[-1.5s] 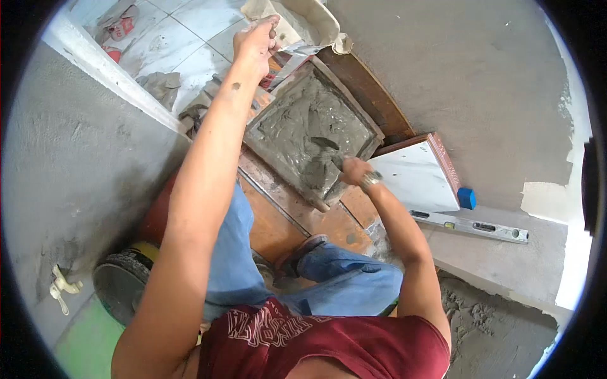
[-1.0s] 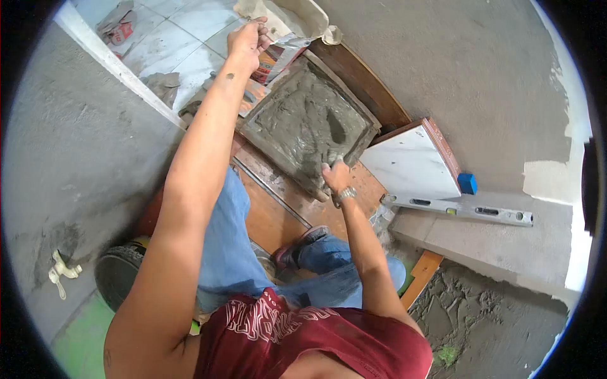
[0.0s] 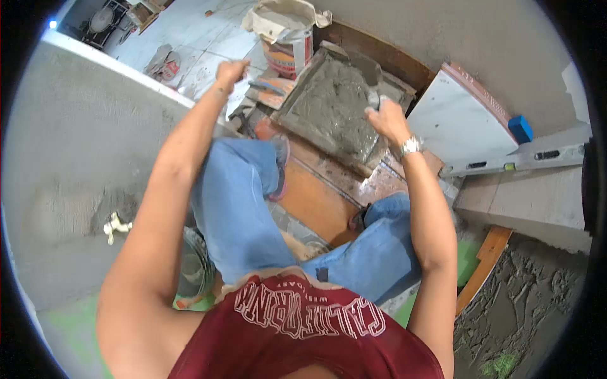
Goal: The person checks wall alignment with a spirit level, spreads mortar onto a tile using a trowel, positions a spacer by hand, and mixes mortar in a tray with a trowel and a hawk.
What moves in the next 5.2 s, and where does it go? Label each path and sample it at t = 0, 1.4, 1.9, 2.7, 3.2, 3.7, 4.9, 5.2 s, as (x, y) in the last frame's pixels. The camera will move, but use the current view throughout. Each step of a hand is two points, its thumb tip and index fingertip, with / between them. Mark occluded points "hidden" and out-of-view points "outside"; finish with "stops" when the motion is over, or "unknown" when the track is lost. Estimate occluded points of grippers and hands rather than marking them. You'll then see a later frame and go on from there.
pointed masonry trowel: (374, 93) (350, 111) (370, 128) (375, 108) (359, 108) (337, 83) (296, 23) (296, 28)
rectangular plastering float (hawk): (269, 90) (335, 69) (319, 65) (312, 93) (295, 105) (215, 19) (187, 33) (186, 32)
left hand: (248, 63)/(246, 69) (335, 90)/(325, 80) (322, 81)/(311, 70) (308, 79)/(317, 87) (302, 81)/(313, 88) (205, 23)/(213, 15) (181, 43)/(186, 34) (184, 40)/(184, 35)
right hand: (369, 109)/(380, 108) (340, 111)/(342, 114) (382, 139)/(385, 138) (371, 121)/(377, 127) (352, 111)/(363, 116) (331, 99)/(345, 96) (298, 22)/(307, 22) (296, 29)/(307, 29)

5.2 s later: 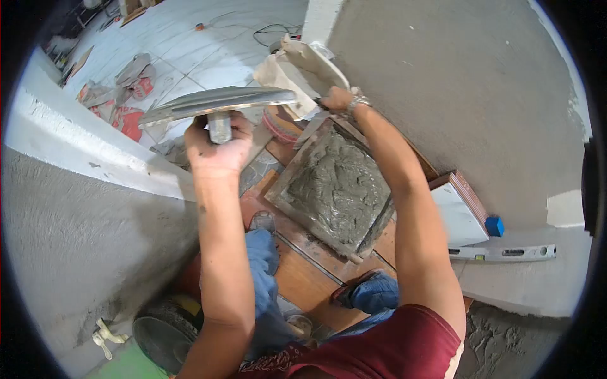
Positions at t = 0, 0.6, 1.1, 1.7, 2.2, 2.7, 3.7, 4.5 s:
pointed masonry trowel: (321, 99) (322, 80) (379, 119) (386, 210) (380, 196) (382, 225) (373, 203) (308, 93)
rectangular plastering float (hawk): (218, 104) (226, 96) (224, 85) (261, 91) (265, 100) (260, 100) (248, 102) (223, 100)
left hand: (204, 107)/(209, 101) (206, 105)/(207, 100) (213, 98)/(218, 89) (241, 94)/(245, 85) (249, 94)/(254, 86) (253, 95)/(262, 86) (230, 98)/(234, 87) (202, 99)/(207, 94)
right hand: (321, 102)/(332, 105) (326, 78)/(334, 88) (388, 122)/(390, 132) (380, 213)/(386, 221) (376, 201)/(387, 202) (379, 231)/(386, 230) (366, 214)/(377, 212) (309, 97)/(315, 93)

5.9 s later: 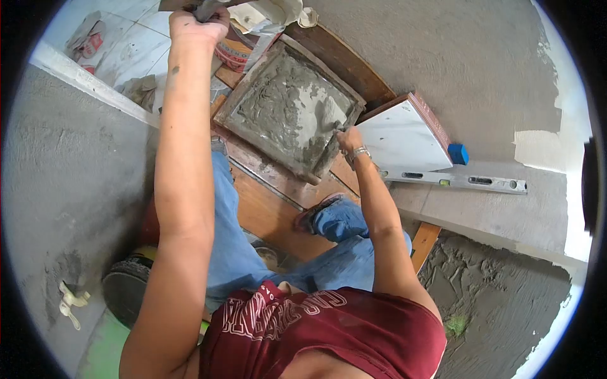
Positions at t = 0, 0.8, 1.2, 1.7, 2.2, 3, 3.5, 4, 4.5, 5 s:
pointed masonry trowel: (338, 130) (338, 122) (329, 125) (322, 127) (319, 132) (304, 132) (312, 116) (317, 114) (323, 125) (331, 130)
rectangular plastering float (hawk): (204, 6) (285, 22) (294, 26) (295, 24) (289, 42) (282, 52) (253, 44) (263, 38) (267, 44) (267, 44)
left hand: (189, 3)/outside (256, 20)/(267, 17) (265, 18)/(279, 14) (265, 18)/(279, 13) (260, 29)/(274, 24) (262, 32)/(279, 29) (233, 29)/(254, 27) (249, 24)/(267, 24) (251, 28)/(271, 28) (251, 27)/(272, 28)
right hand: (333, 130)/(342, 141) (331, 133)/(338, 132) (327, 134)/(333, 133) (316, 135)/(323, 134) (312, 139)/(320, 146) (293, 142)/(300, 144) (311, 128)/(319, 128) (320, 127)/(323, 126) (321, 130)/(324, 132) (318, 136)/(323, 144)

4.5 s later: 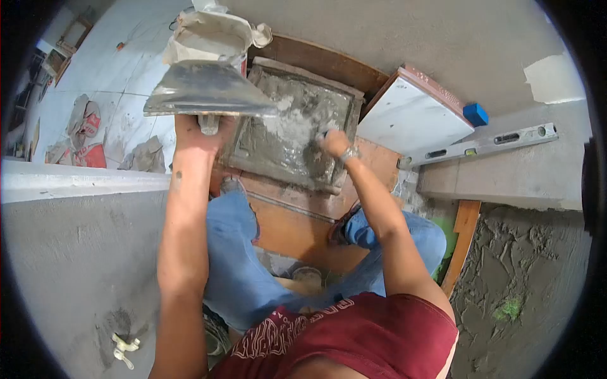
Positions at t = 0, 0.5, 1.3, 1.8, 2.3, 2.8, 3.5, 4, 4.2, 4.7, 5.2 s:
pointed masonry trowel: (322, 135) (334, 136) (300, 140) (299, 132) (304, 142) (310, 143) (322, 129) (310, 142) (307, 130) (332, 136) (315, 175)
rectangular plastering float (hawk): (209, 94) (209, 93) (204, 75) (198, 81) (207, 76) (190, 66) (176, 72) (181, 72) (203, 69) hidden hidden
left hand: (187, 86)/(204, 78) (187, 86)/(207, 76) (178, 77)/(186, 62) (176, 76)/(183, 69) (186, 74)/(196, 67) (171, 69)/(176, 62) (170, 78)/(174, 80) (170, 73)/(173, 72) (167, 71)/(182, 54) (177, 63)/(183, 56) (164, 83)/(165, 81)
right hand: (321, 141)/(326, 141) (322, 147)/(332, 152) (294, 150)/(307, 156) (292, 143)/(302, 148) (300, 153)/(313, 153) (312, 151)/(325, 149) (318, 148)/(327, 147) (310, 145)/(307, 152) (307, 133)/(312, 141) (323, 146)/(333, 151) (305, 172)/(304, 181)

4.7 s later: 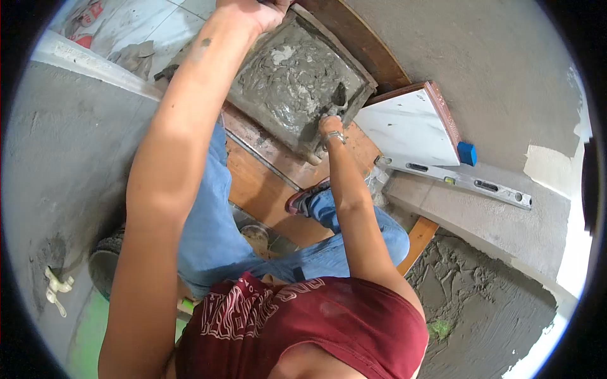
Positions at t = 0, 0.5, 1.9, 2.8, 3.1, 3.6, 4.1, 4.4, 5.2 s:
pointed masonry trowel: (335, 109) (302, 138) (299, 109) (307, 99) (305, 68) (295, 66) (321, 77) (339, 91) (307, 112)
right hand: (323, 113)/(329, 123) (294, 131)/(288, 139) (294, 111)/(299, 118) (298, 106)/(311, 112) (313, 90)/(318, 91) (307, 72)/(310, 71) (318, 89)/(326, 88) (335, 103)/(346, 110) (305, 108)/(300, 114)

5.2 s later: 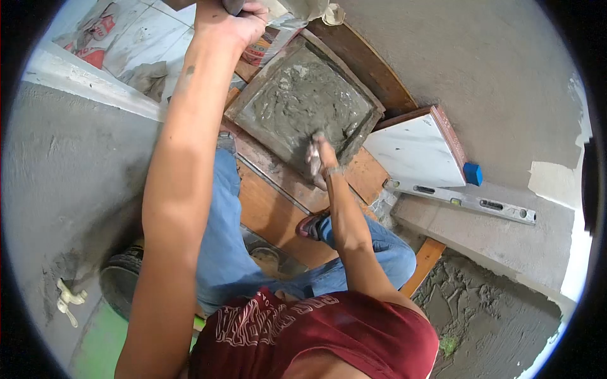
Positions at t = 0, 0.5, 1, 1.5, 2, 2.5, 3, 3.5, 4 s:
pointed masonry trowel: (318, 140) (314, 117) (308, 127) (328, 111) (345, 128) (343, 129) (324, 154) (319, 123) (328, 127)
rectangular plastering float (hawk): (230, 5) (243, 3) (248, 4) outside outside outside (233, 3) outside outside
left hand: outside outside/(233, 4) outside outside outside outside outside outside outside
right hand: (315, 136)/(311, 142) (312, 129)/(314, 138) (302, 127)/(310, 141) (324, 123)/(333, 127) (342, 132)/(349, 132) (335, 143)/(346, 149) (320, 153)/(321, 161) (317, 133)/(328, 135) (320, 135)/(333, 144)

